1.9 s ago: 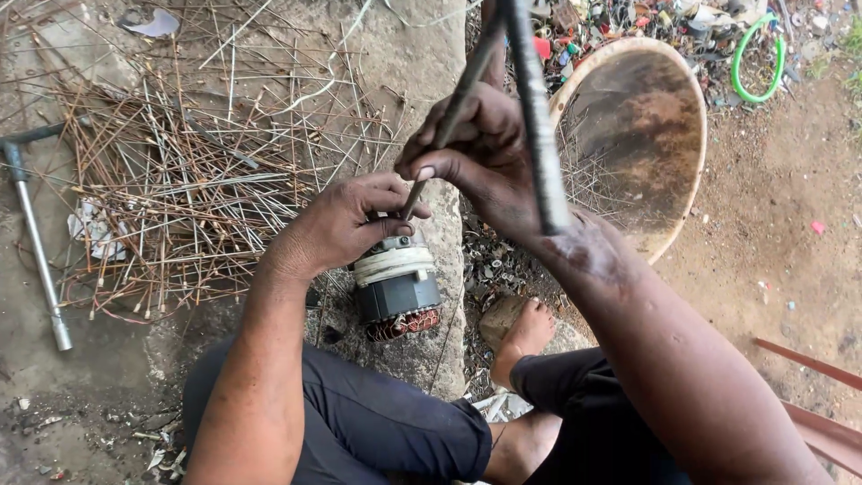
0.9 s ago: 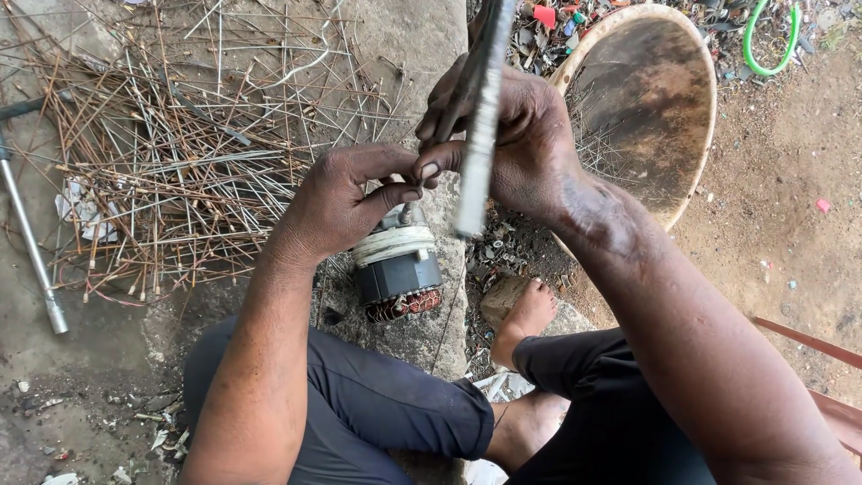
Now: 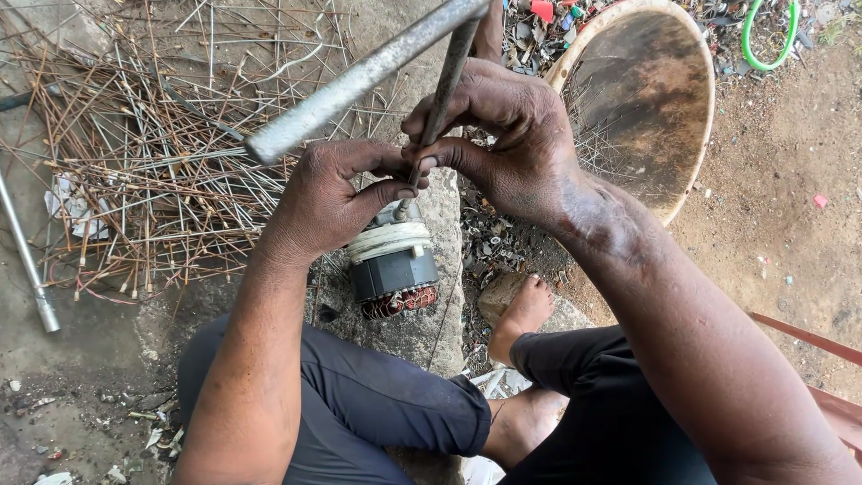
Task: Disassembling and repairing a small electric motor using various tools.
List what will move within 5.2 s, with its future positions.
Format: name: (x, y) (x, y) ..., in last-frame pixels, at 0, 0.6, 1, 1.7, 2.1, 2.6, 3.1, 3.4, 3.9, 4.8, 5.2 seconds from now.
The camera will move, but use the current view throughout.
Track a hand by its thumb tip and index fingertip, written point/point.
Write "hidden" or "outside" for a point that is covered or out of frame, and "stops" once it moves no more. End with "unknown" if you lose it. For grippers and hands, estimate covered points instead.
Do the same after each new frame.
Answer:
large T-handle socket wrench: (454, 63) (444, 76) (439, 83) (453, 71) (416, 90) (408, 110) (392, 113) (392, 117) (397, 113) (396, 114) (401, 120)
left hand: (415, 194)/(416, 172) (418, 193)/(423, 162) (418, 197)/(415, 175) (419, 202)/(423, 180) (409, 187)/(415, 171) (406, 187)/(403, 172) (399, 185)/(397, 168) (395, 178)/(397, 165) (398, 182)/(391, 168) (398, 183)/(387, 166) (401, 185)/(388, 175)
right hand: (422, 162)/(423, 138) (417, 163)/(420, 142) (420, 175)/(403, 149) (419, 173)/(417, 154) (393, 173)/(403, 137) (388, 192)/(402, 161) (381, 192)/(392, 159) (381, 185)/(407, 157) (380, 189)/(389, 157) (384, 190)/(385, 156) (385, 193)/(388, 161)

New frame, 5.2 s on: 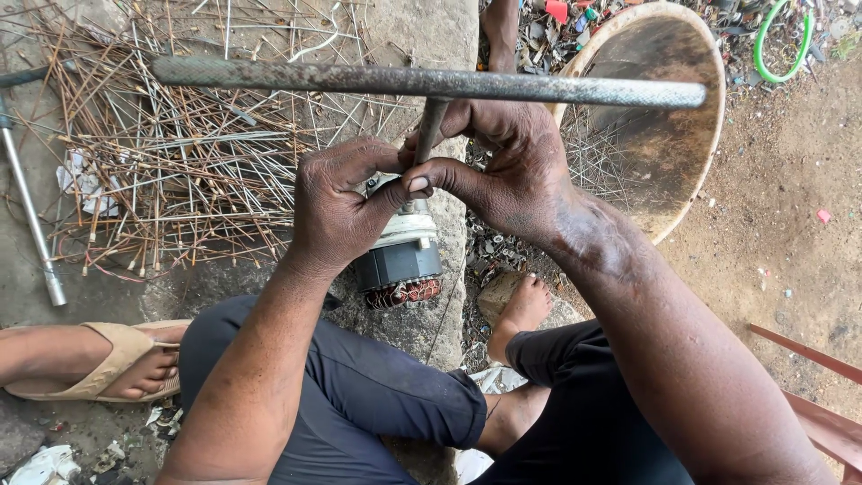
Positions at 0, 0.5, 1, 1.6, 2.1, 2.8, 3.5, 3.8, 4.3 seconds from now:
large T-handle socket wrench: (432, 116) (448, 135) (432, 160) (442, 175) (448, 161) (444, 158) (459, 148) (451, 151) (455, 143)
left hand: (426, 181)/(412, 170) (432, 191)/(426, 178) (431, 210)/(426, 198) (434, 219)/(428, 208) (433, 214)/(428, 202) (435, 206)/(423, 190) (435, 207)/(423, 192) (432, 203)/(424, 184) (437, 207)/(421, 191)
right hand: (414, 188)/(418, 156) (423, 190)/(431, 171) (421, 211)/(421, 187) (422, 227)/(423, 207) (422, 225)/(431, 197) (427, 207)/(426, 184) (427, 201)/(433, 181) stops

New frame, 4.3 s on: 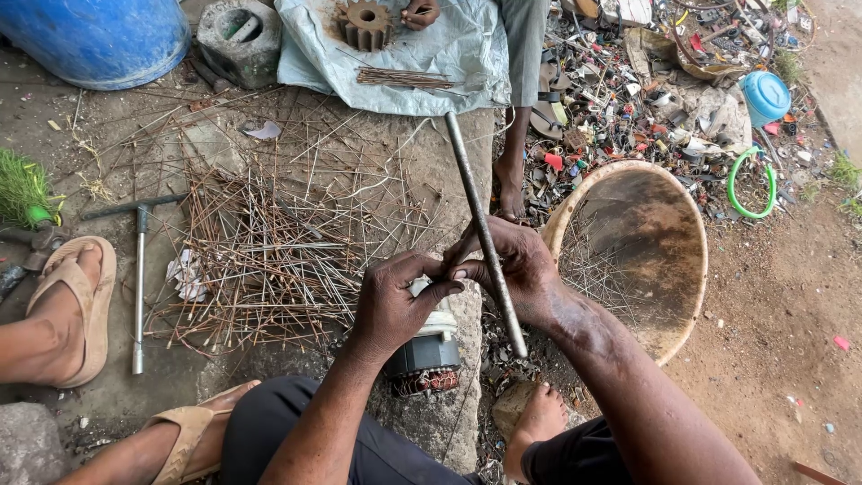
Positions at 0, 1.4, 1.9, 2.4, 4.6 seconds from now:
large T-handle socket wrench: (473, 238) (474, 234) (464, 236) (450, 256) (456, 226)
left hand: (460, 287)/(447, 275) (392, 273)/(391, 234) unknown
right hand: (453, 275)/(453, 266) (451, 271)/(446, 256) (439, 277)/(442, 263) (432, 294)/(430, 276) (439, 267)/(439, 259)

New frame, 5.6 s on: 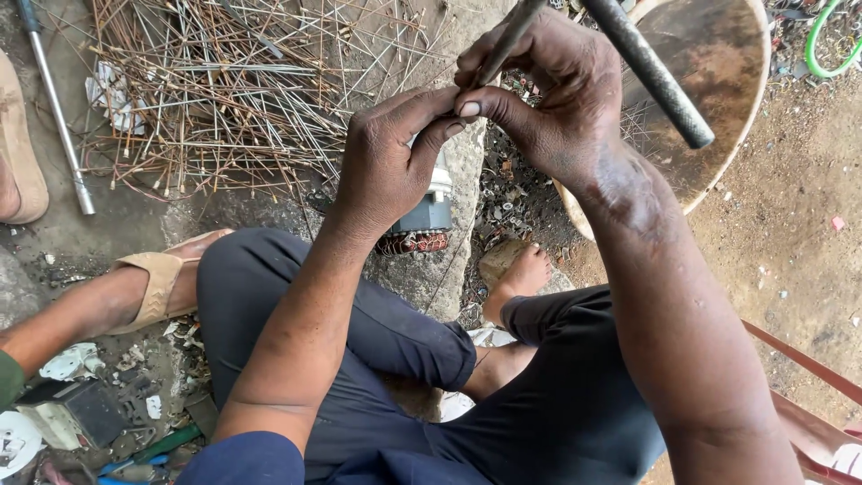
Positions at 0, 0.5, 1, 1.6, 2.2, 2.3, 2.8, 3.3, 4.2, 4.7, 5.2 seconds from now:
large T-handle socket wrench: (513, 32) (517, 31) (513, 40) (544, 39) (511, 50) (513, 51) (501, 38) (500, 48) (493, 70) (457, 87) (473, 92)
left hand: (457, 120)/(464, 95) (471, 123)/(468, 102) (484, 131)/(454, 110) (465, 128)/(475, 105) (475, 122)/(454, 87) (470, 126)/(440, 115) (458, 127)/(459, 113) (458, 129)/(464, 102) (456, 128)/(476, 125) (464, 139)/(437, 122) (461, 139)/(440, 118)
right hand: (462, 108)/(475, 77) (472, 108)/(486, 78) (478, 108)/(474, 88) (470, 115)/(496, 80) (462, 111)/(451, 93) (463, 115)/(452, 95) (459, 112)/(461, 91) (464, 115)/(469, 107) (449, 137)/(478, 119) (446, 135)/(432, 102) (437, 144)/(446, 121)

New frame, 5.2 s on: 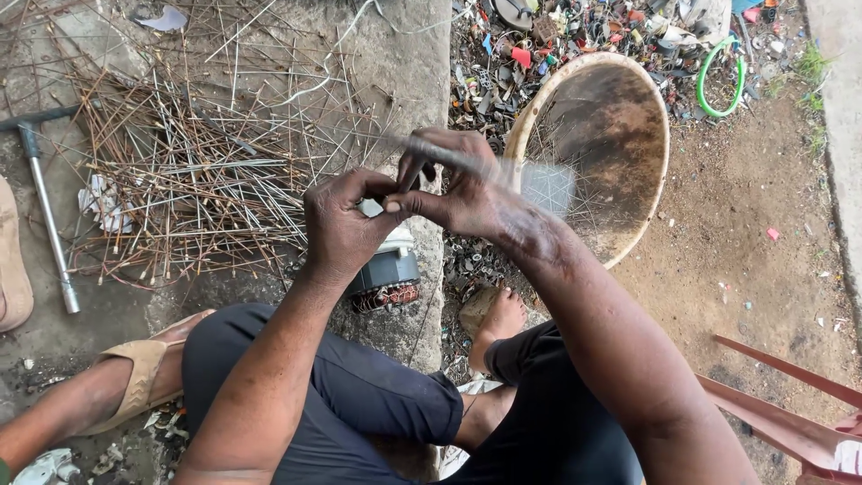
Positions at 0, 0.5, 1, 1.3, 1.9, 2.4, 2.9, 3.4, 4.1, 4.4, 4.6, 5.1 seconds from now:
large T-handle socket wrench: (415, 164) (398, 104) (411, 134) (419, 123) (422, 114) (428, 110) (433, 122) (431, 118) (411, 143) (404, 142) stops
left hand: (414, 203)/(392, 188) (386, 182)/(396, 163) (395, 194)/(405, 173) (399, 195)/(391, 175) (405, 187)/(397, 174) (399, 188)/(401, 172) (405, 195)/(402, 175) (406, 195)/(403, 177) (408, 192)/(392, 181) (409, 195)/(402, 176) (406, 193)/(407, 182) (402, 193)/(406, 181)
right hand: (390, 212)/(394, 192) (397, 189)/(398, 138) (396, 184)/(396, 163) (397, 186)/(393, 159) (402, 181)/(384, 152) (403, 175)/(391, 157) (408, 186)/(398, 162) (406, 187)/(399, 166) (400, 186)/(385, 167) stops

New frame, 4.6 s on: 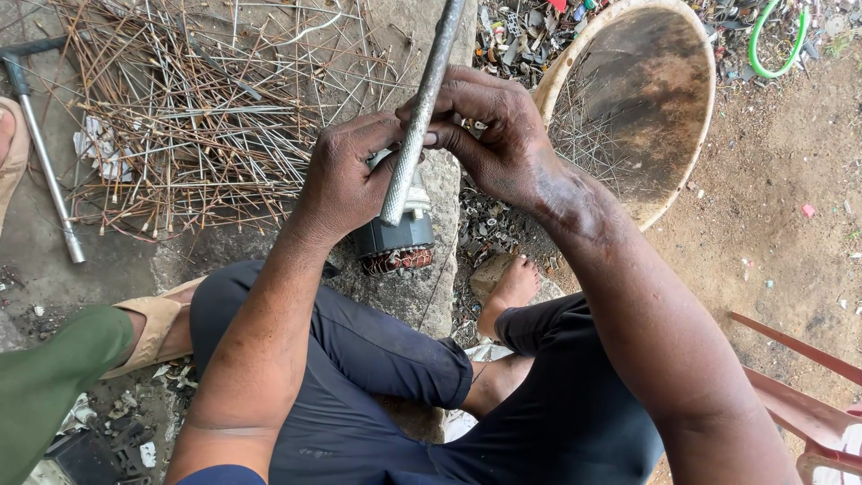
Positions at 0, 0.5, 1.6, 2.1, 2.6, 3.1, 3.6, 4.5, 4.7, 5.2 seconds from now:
large T-handle socket wrench: (428, 89) (423, 88) (401, 75) (405, 78) (411, 77) (413, 80) (422, 83) (404, 76) (400, 78) (395, 86)
left hand: (425, 152)/(427, 139) (421, 151)/(426, 138) (411, 138)/(421, 114) (426, 139)/(418, 121) (425, 140)/(413, 123) (420, 144)/(403, 132) (421, 153)/(418, 137) (419, 147)/(413, 125) (420, 144)/(413, 129) (418, 150)/(407, 136)
right hand: (418, 139)/(405, 121) (419, 141)/(405, 120) (414, 151)/(410, 122) (409, 155)/(406, 130) (409, 155)/(405, 132) (408, 162)/(397, 131) (412, 142)/(422, 133) (411, 153)/(395, 135) (404, 157)/(396, 131) (403, 157)/(394, 134)

